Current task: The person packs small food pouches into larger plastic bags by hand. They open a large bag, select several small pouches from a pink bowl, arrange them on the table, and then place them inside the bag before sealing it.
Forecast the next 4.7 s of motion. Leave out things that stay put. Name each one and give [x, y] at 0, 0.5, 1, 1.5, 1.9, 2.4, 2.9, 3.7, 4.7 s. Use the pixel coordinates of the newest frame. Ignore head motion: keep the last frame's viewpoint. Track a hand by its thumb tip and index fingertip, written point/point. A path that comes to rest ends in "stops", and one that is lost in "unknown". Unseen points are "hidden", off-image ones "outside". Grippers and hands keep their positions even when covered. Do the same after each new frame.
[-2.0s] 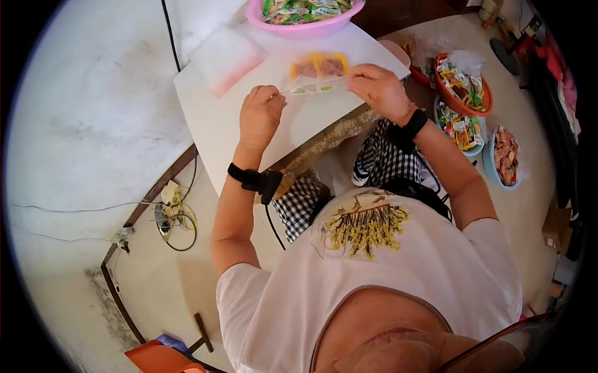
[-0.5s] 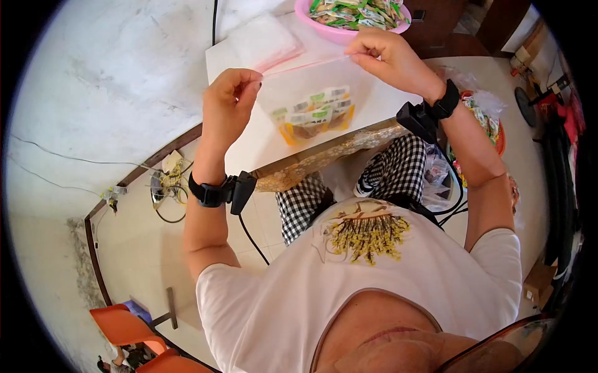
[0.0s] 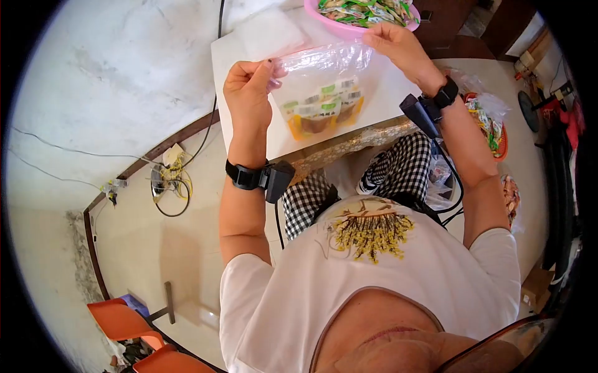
clear zip bag of yellow pouches: [321, 93] [321, 104] [326, 95] [326, 95] [329, 95] [349, 107] [490, 160] hidden hidden
left hand: [265, 63]/[265, 69] [273, 62]/[274, 66] [269, 64]/[268, 69] [264, 68]/[264, 74] [264, 68]/[265, 74] [302, 64]/[303, 62] [307, 108]/[305, 103] [314, 124]/[316, 117] [293, 105]/[275, 89]
right hand: [363, 38]/[364, 38] [299, 62]/[304, 58] [356, 56]/[358, 53] [378, 55]/[382, 55] [385, 57]/[388, 56] [346, 74]/[353, 68] [502, 137]/[502, 137] [443, 189]/[449, 192] [462, 31]/[462, 28]

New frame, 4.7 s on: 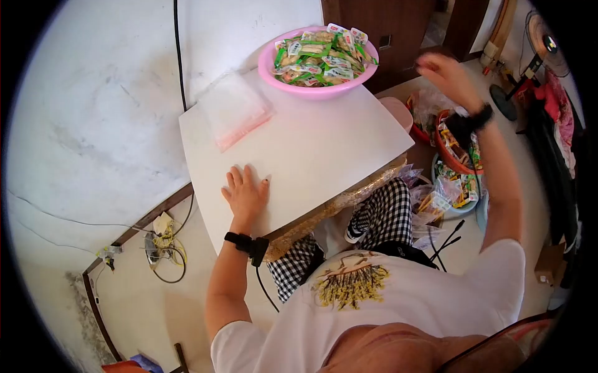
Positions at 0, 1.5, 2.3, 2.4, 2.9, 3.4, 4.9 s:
green food pouch: hidden [299, 24] [263, 53] [254, 76] [262, 157] stops
right hand: [423, 70]/[422, 65] [310, 26]/[310, 22] [264, 33]/[262, 40] [261, 63]/[258, 68] [273, 132]/[268, 129] [294, 80]/[289, 78] [304, 75]/[307, 71]

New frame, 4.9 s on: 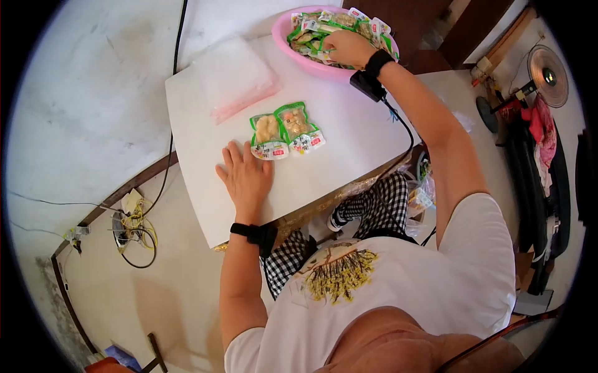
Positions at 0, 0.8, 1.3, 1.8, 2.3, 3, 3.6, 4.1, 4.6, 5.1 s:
green food pouch: hidden [331, 48] [322, 117] stops
green food pouch: hidden hidden hidden [381, 33] [380, 21] [342, 110] [350, 114] stops
left hand: [265, 160]/[247, 143] [264, 161]/[247, 144] [265, 161]/[248, 144] [266, 160]/[246, 144] [266, 159]/[246, 143] [265, 158]/[248, 145] [156, 236]/[155, 224] [132, 98]/[133, 96] [237, 96]/[233, 97] [220, 78]/[218, 80]
right hand: [328, 53]/[330, 49] [349, 38]/[346, 41] [336, 134]/[334, 129] [379, 27]/[380, 24] [375, 5]/[377, 11] [346, 122]/[349, 117] [369, 131]/[370, 120] stops

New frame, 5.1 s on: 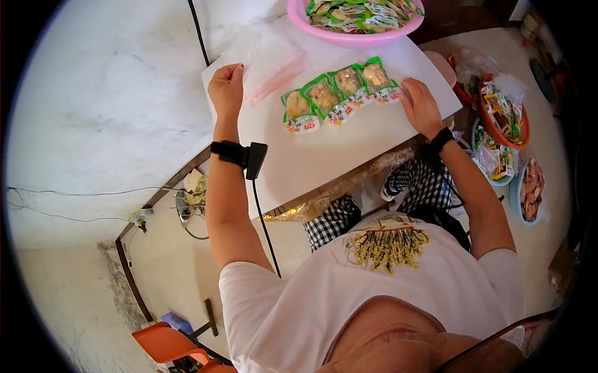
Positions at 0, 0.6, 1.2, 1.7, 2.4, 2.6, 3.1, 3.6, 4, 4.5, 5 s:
green food pouch: [298, 111] [298, 111] [298, 111] [300, 110] [284, 191] [315, 209] [300, 195] [284, 184] [290, 179] [293, 180] [287, 162]
clear zip bag: [252, 61] [344, 119] [352, 127] [356, 133] [347, 143] [340, 150] [321, 154] [299, 174] [301, 165] [302, 162] [301, 157]
left hand: [240, 67]/[239, 68] [352, 139]/[348, 142] [357, 151]/[351, 151] [298, 118]/[277, 116] [261, 185]/[265, 177] [292, 201]/[298, 194] [286, 198]/[288, 194] [282, 194]/[282, 189] [299, 205]/[291, 192] [305, 190]/[290, 173] [294, 171]/[294, 170]
right hand: [403, 96]/[405, 85] [365, 141]/[366, 141] [379, 147]/[382, 140] [381, 154]/[384, 150] [366, 159]/[369, 155] [355, 163]/[355, 157] [338, 176]/[329, 169] [304, 217]/[296, 216] [319, 187]/[310, 176] [329, 187]/[320, 182] [325, 189]/[320, 185]

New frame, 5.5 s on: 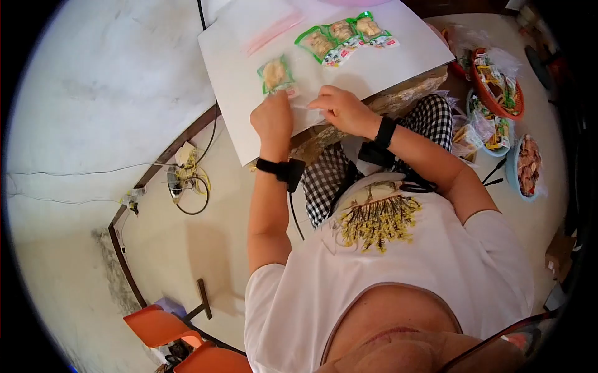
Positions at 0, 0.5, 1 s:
green food pouch: [321, 46] [321, 46] [304, 43]
left hand: [281, 101]/[283, 102] [285, 101]/[285, 97] [302, 118]/[297, 105]
right hand: [323, 112]/[313, 107] [321, 58]/[320, 50] [312, 51]/[307, 36]

